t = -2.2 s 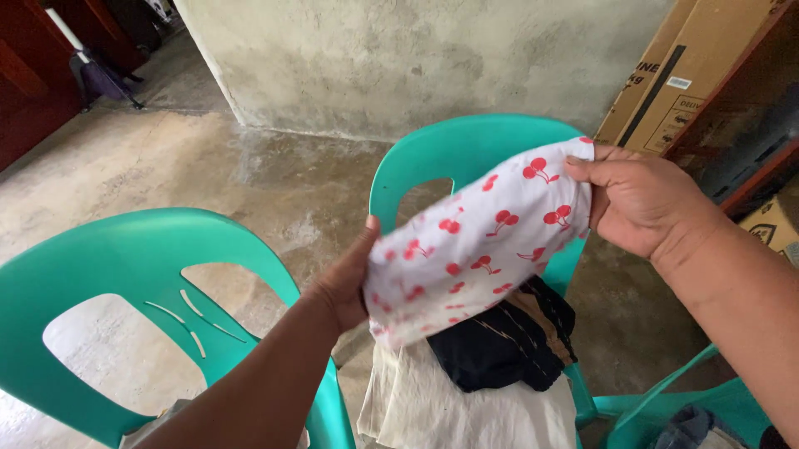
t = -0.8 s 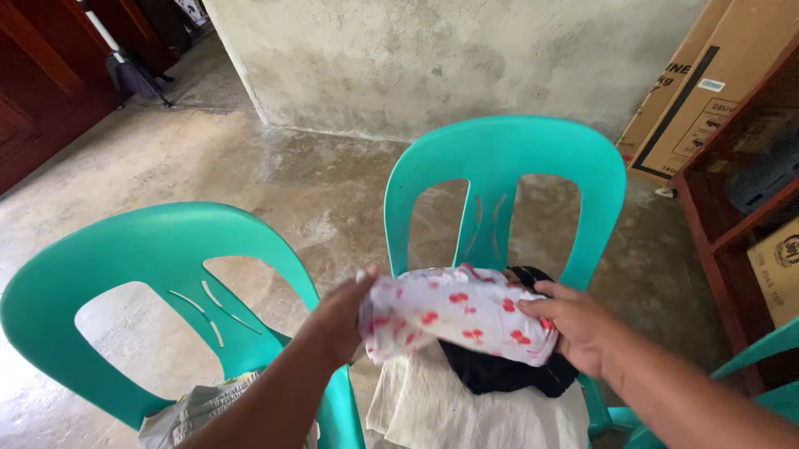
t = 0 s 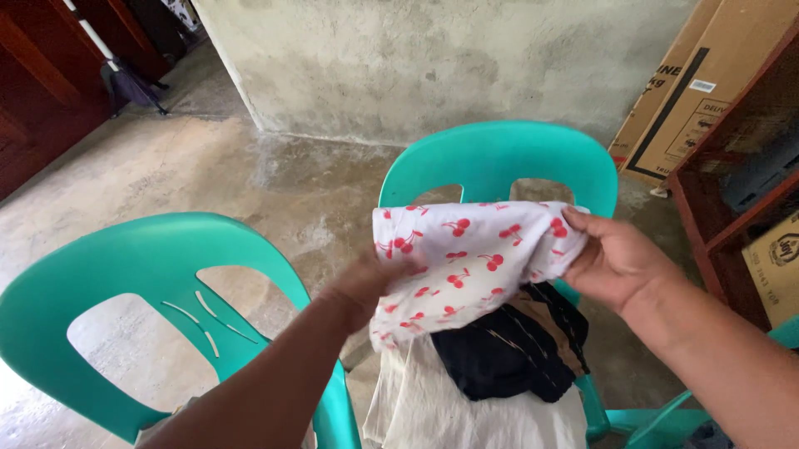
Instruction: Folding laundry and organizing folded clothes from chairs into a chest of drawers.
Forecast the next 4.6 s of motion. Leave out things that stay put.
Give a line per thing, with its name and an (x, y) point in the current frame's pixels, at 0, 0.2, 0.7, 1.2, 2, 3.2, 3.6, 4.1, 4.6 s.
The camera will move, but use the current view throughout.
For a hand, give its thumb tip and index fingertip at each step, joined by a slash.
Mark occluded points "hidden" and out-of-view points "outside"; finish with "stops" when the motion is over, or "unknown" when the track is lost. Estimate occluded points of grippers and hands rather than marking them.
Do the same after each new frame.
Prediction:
white cherry-print shorts: (464, 262) (469, 250) (470, 214) (494, 211) (475, 422) (455, 356) (462, 370) (464, 382) (468, 416)
left hand: (421, 263)/(426, 251) (431, 248)/(436, 245) (426, 133)/(423, 134) (400, 179)/(387, 186) outside/(393, 434) (396, 297)/(394, 302) (396, 396)/(383, 384) (372, 415)/(371, 367) outside
right hand: (569, 210)/(553, 205) (580, 173)/(566, 171) (592, 146)/(576, 141) (638, 166)/(605, 171) outside (539, 316)/(534, 314) (513, 409)/(517, 401) (562, 433)/(579, 408) outside

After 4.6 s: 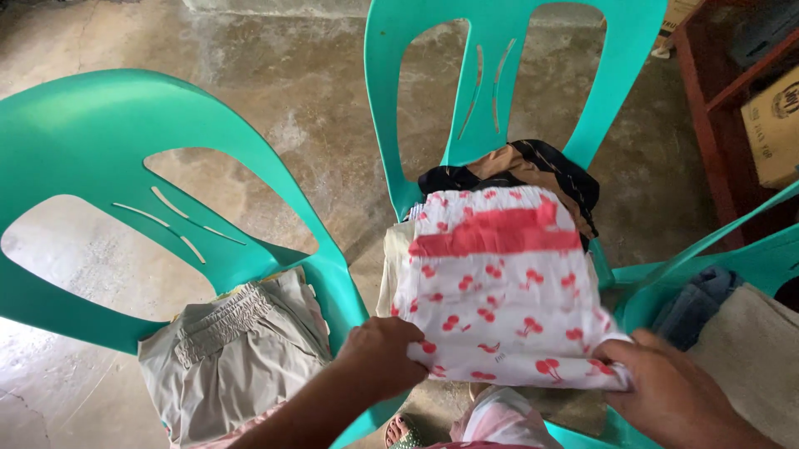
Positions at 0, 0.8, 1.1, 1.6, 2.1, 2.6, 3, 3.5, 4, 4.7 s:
white cherry-print shorts: (497, 289) (474, 253) (474, 250) (510, 269) outside outside outside outside outside outside
left hand: (424, 372)/(420, 342) (424, 234)/(389, 238) (418, 228)/(387, 249) (345, 237)/(423, 245) outside outside outside outside outside outside
right hand: (609, 398)/(596, 351) (542, 228)/(541, 230) (533, 214)/(520, 228) (617, 267)/(583, 264) outside outside outside outside outside outside

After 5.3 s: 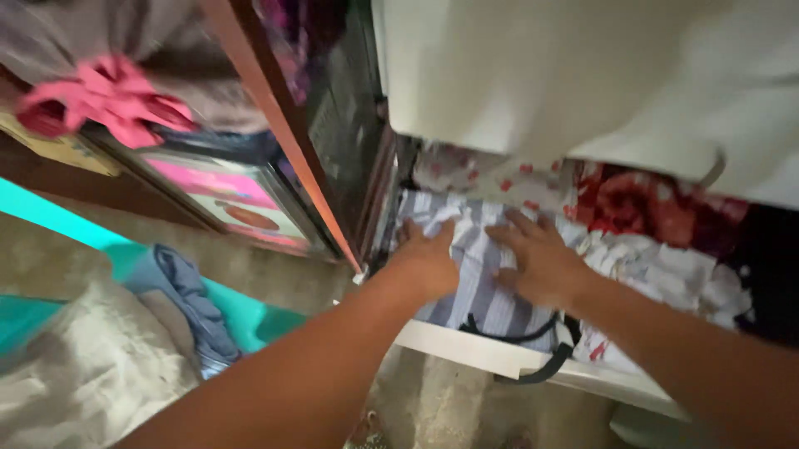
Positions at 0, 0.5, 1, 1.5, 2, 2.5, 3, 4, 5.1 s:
left hand: (451, 270)/(441, 221) (370, 414)/(355, 351) outside outside outside outside outside unknown
right hand: (495, 276)/(487, 226) (388, 420)/(341, 350) outside outside outside outside outside outside outside

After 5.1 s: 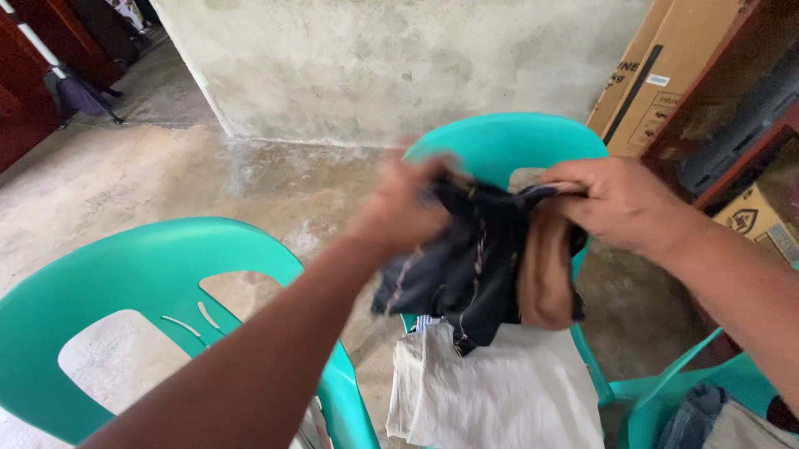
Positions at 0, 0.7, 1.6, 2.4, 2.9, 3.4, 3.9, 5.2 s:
black and tan shorts: (484, 259) (489, 304) (506, 257) (515, 384) (501, 343) (498, 375) (495, 360) (490, 349)
stack of beige, pink and yellow shorts: (308, 430) (308, 430) (308, 430) (308, 430) (308, 430) (308, 430) (308, 430) outside
left hand: (435, 210)/(444, 154) (443, 230)/(444, 218) (423, 191)/(431, 169) (423, 443)/(443, 422) (458, 323)/(440, 331) (414, 369)/(402, 363) (350, 422)/(340, 425) outside
right hand: (552, 204)/(541, 186) (561, 324)/(577, 300) (604, 197)/(626, 180) outside/(604, 438) (580, 351)/(583, 368) (592, 393)/(609, 400) (509, 374)/(523, 315) outside

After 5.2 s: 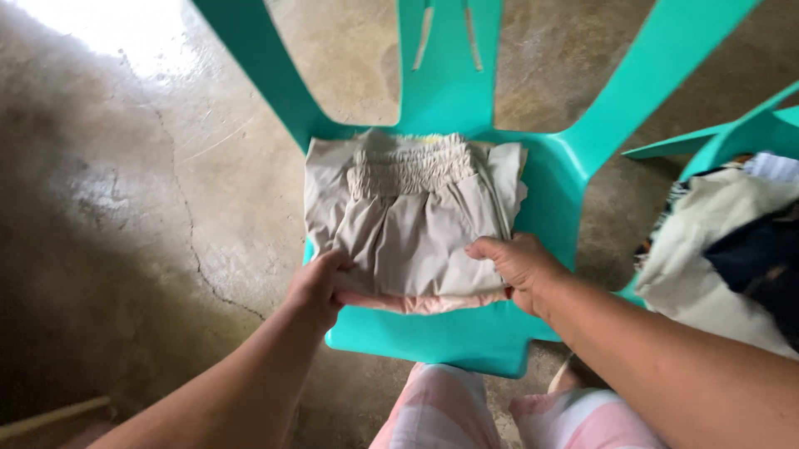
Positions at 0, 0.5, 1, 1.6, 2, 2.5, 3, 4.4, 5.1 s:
black and tan shorts: (759, 268) (759, 268) (759, 268) (759, 268) outside outside outside outside outside
stack of beige, pink and yellow shorts: (412, 224) (596, 296) outside outside outside outside (758, 287) stops
left hand: (345, 258)/(342, 259) (415, 315)/(434, 285) outside (739, 318)/(706, 269) (750, 327)/(719, 278) outside outside/(752, 312) outside outside
right hand: (468, 248)/(475, 246) (640, 341)/(625, 280) outside outside outside outside outside unknown

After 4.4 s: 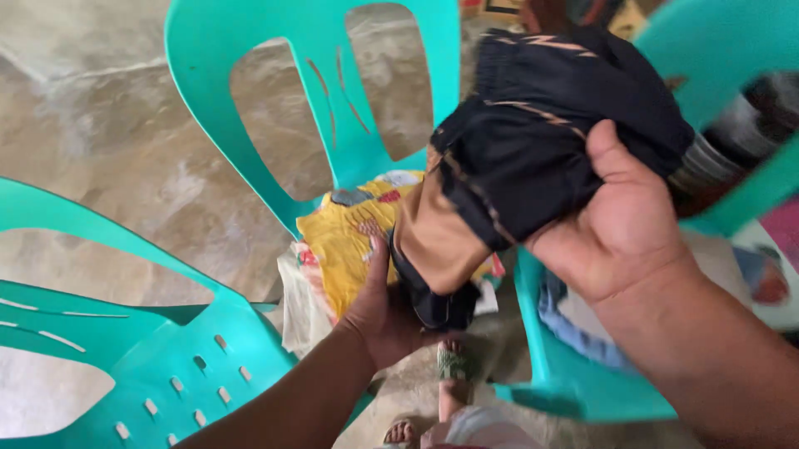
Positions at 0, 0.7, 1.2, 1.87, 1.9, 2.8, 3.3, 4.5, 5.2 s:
black and tan shorts: (524, 162) outside outside outside outside outside outside outside outside
left hand: (376, 239)/(449, 271) outside outside outside outside outside outside outside outside
right hand: (607, 112)/(527, 98) outside outside outside outside outside outside outside outside

